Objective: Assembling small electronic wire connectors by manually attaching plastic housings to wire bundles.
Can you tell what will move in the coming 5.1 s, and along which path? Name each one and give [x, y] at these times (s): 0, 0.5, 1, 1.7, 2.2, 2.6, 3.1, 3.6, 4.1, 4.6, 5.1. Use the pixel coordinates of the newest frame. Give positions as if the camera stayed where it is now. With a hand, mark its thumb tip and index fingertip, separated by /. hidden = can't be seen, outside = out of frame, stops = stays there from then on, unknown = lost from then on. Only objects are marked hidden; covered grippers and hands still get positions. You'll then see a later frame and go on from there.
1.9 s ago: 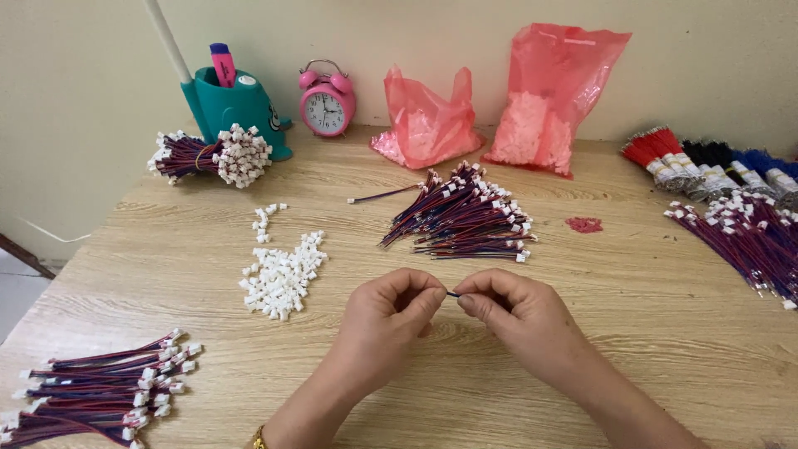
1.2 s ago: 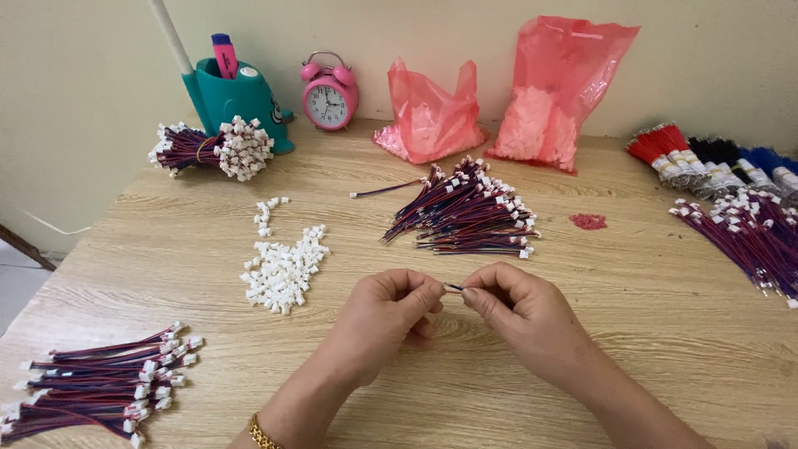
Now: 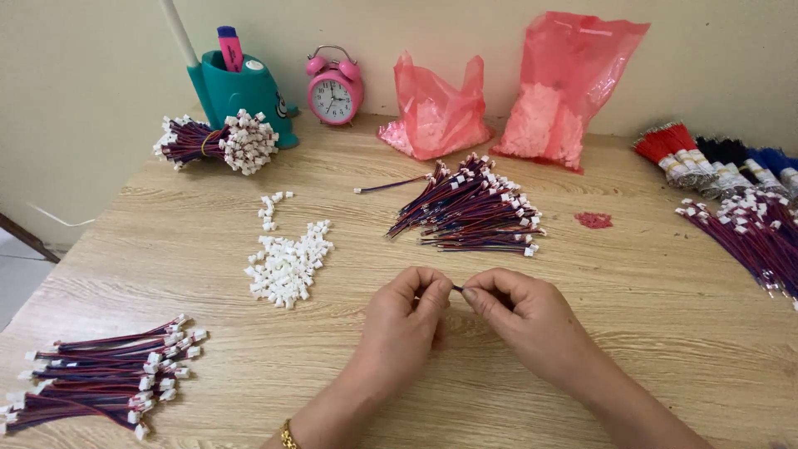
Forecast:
red and blue wire with white connector: [458, 288] [468, 286] [474, 288] [473, 290] [465, 298] [460, 301] [461, 304] stops
left hand: [450, 283]/[448, 298] [444, 291]/[457, 279] [453, 299]/[461, 273] [336, 245]/[330, 243] [425, 279]/[429, 275] [441, 304]/[440, 291] [439, 311]/[441, 297] stops
right hand: [467, 294]/[459, 300] [477, 290]/[472, 301] [483, 292]/[475, 298] [479, 294]/[475, 304] [471, 302]/[468, 311] [470, 302]/[469, 318] [466, 305]/[468, 322] [470, 306]/[472, 320] [468, 307]/[473, 322] stops

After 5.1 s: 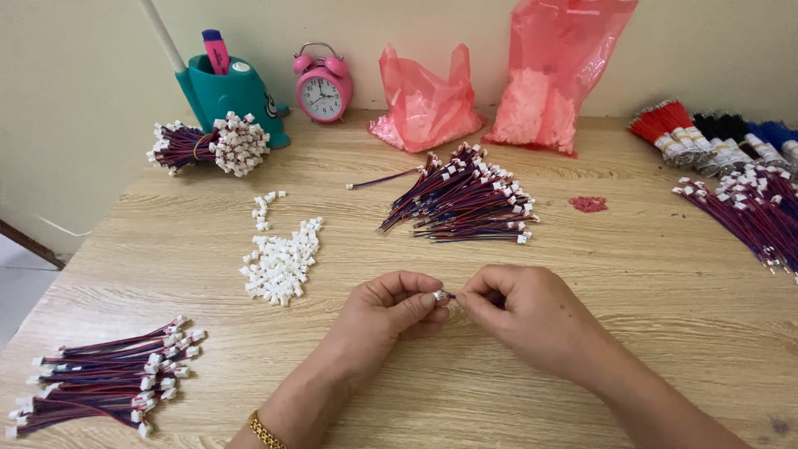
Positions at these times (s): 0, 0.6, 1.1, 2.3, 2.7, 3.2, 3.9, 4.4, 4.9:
left hand: [432, 299]/[434, 289] [430, 298]/[432, 288] [431, 299]/[433, 289] [436, 303]/[439, 294] [439, 305]/[440, 299] [439, 308]/[444, 302] [442, 307]/[446, 301] [435, 302]/[438, 289] [438, 307]/[440, 291]
right hand: [461, 299]/[468, 316] [456, 301]/[467, 317] [458, 299]/[465, 318] [456, 302]/[470, 321] [455, 307]/[459, 319] [454, 311]/[458, 323] [455, 311]/[457, 319] stops

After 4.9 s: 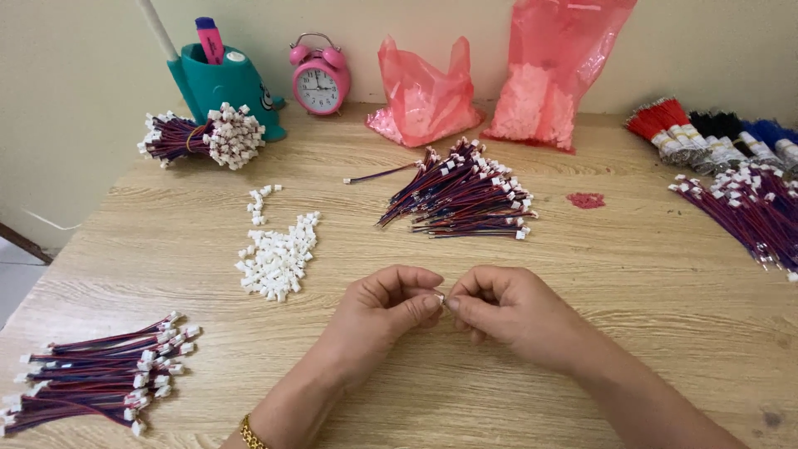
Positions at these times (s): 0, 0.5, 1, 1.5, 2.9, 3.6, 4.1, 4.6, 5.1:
red and blue wire with white connector: [448, 301] [445, 295] [447, 300] [448, 299] [445, 288] [439, 289] [439, 293] [466, 350] [466, 350]
small white plastic housing: [440, 298] [432, 291] [438, 296] [441, 296] [434, 287] [435, 289] [435, 291] [409, 341] [409, 341]
red and blue wire with white connector: hidden hidden hidden hidden [476, 235] [476, 235] [476, 235] [477, 234] [472, 254]
left hand: [437, 301]/[439, 285] [426, 292]/[428, 277] [433, 299]/[437, 285] [437, 299]/[439, 285] [427, 289]/[434, 277] [429, 287]/[432, 281] [429, 296]/[433, 290] [415, 319]/[418, 320] [450, 338]/[455, 326]
right hand: [449, 302]/[451, 312] [443, 304]/[439, 309] [448, 309]/[454, 319] [450, 302]/[452, 314] [449, 294]/[446, 303] [446, 292]/[441, 301] [441, 302]/[451, 316] [514, 243]/[517, 229] [509, 259]/[506, 256]

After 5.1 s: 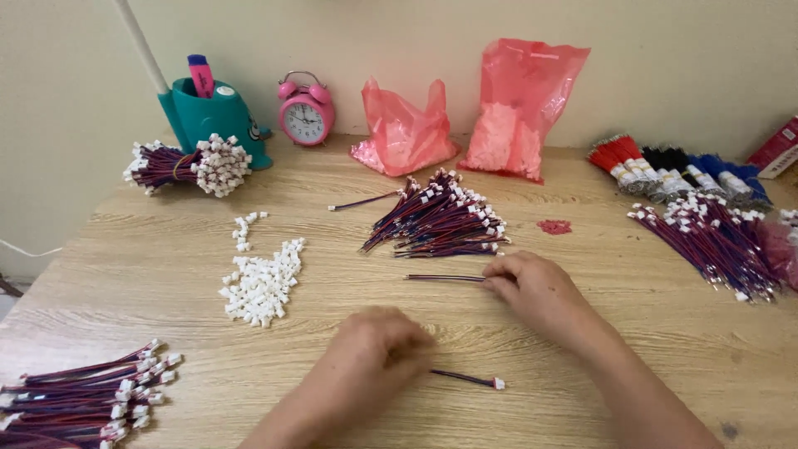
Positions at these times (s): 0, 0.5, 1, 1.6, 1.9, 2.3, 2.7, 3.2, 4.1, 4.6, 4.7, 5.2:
red and blue wire with white connector: [451, 278] [420, 317] [384, 328] [427, 307] [431, 298] [411, 322] [415, 319] [417, 317] [414, 311] [417, 305] stops
left hand: [431, 360]/[436, 348] [424, 329]/[429, 316] [421, 322]/[423, 334] [395, 310]/[395, 326] [382, 307]/[385, 321] [401, 321]/[404, 332] [413, 320]/[413, 331] [408, 318]/[410, 325] [403, 311]/[405, 318] [403, 304]/[406, 313] stops
right hand: [485, 282]/[483, 279] [426, 327]/[424, 294] [429, 339]/[422, 307] [467, 302]/[466, 306] [484, 286]/[486, 293] [421, 324]/[420, 307] [425, 321]/[426, 329] [428, 321]/[433, 329] [427, 315]/[432, 324] [431, 305]/[432, 313] [431, 308]/[429, 291] [430, 308]/[426, 309]

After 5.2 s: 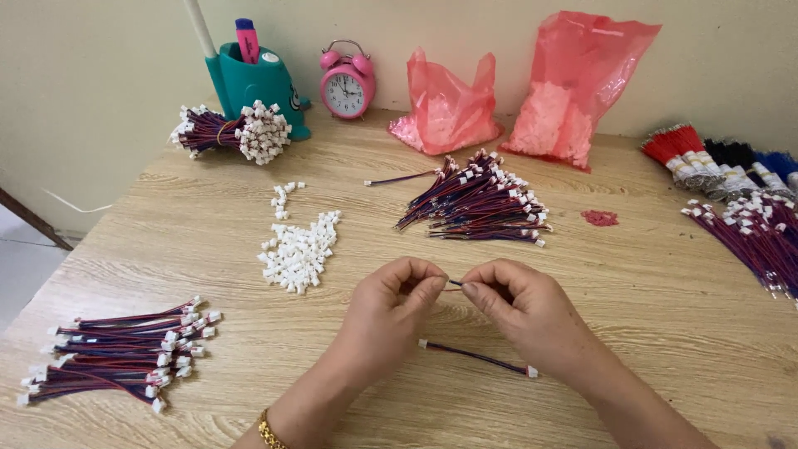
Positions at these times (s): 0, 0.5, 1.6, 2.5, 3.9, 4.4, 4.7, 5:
left hand: [440, 283]/[446, 288] [443, 285]/[441, 297] [444, 282]/[442, 296] [455, 297]/[447, 296] [454, 294]/[453, 298] [450, 287]/[451, 295] [449, 287]/[452, 293] [453, 292]/[455, 292]

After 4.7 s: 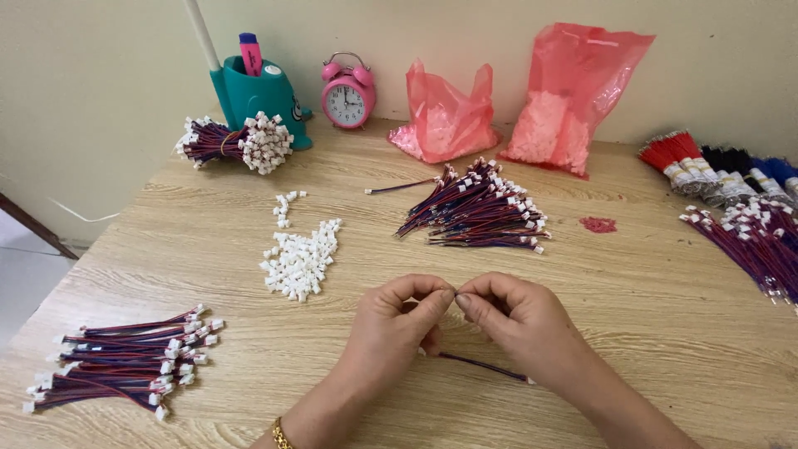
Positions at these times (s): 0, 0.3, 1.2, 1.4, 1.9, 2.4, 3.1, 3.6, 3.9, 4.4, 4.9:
left hand: [448, 293]/[451, 300] [452, 299]/[454, 299] [445, 290]/[442, 299] [443, 289]/[443, 303] [445, 292]/[446, 304] [442, 296]/[454, 281] [332, 244]/[339, 249] [314, 284]/[342, 265] [360, 293]/[363, 281] [406, 270]/[418, 272] [424, 288]/[432, 271]
right hand: [461, 301]/[455, 304] [465, 299]/[461, 308] [465, 303]/[467, 316] [462, 305]/[460, 314] [461, 300]/[462, 316] [469, 296]/[469, 309] [480, 297]/[477, 308] [478, 297]/[474, 307] [473, 301]/[475, 316] [466, 288]/[471, 302] [454, 295]/[455, 306]

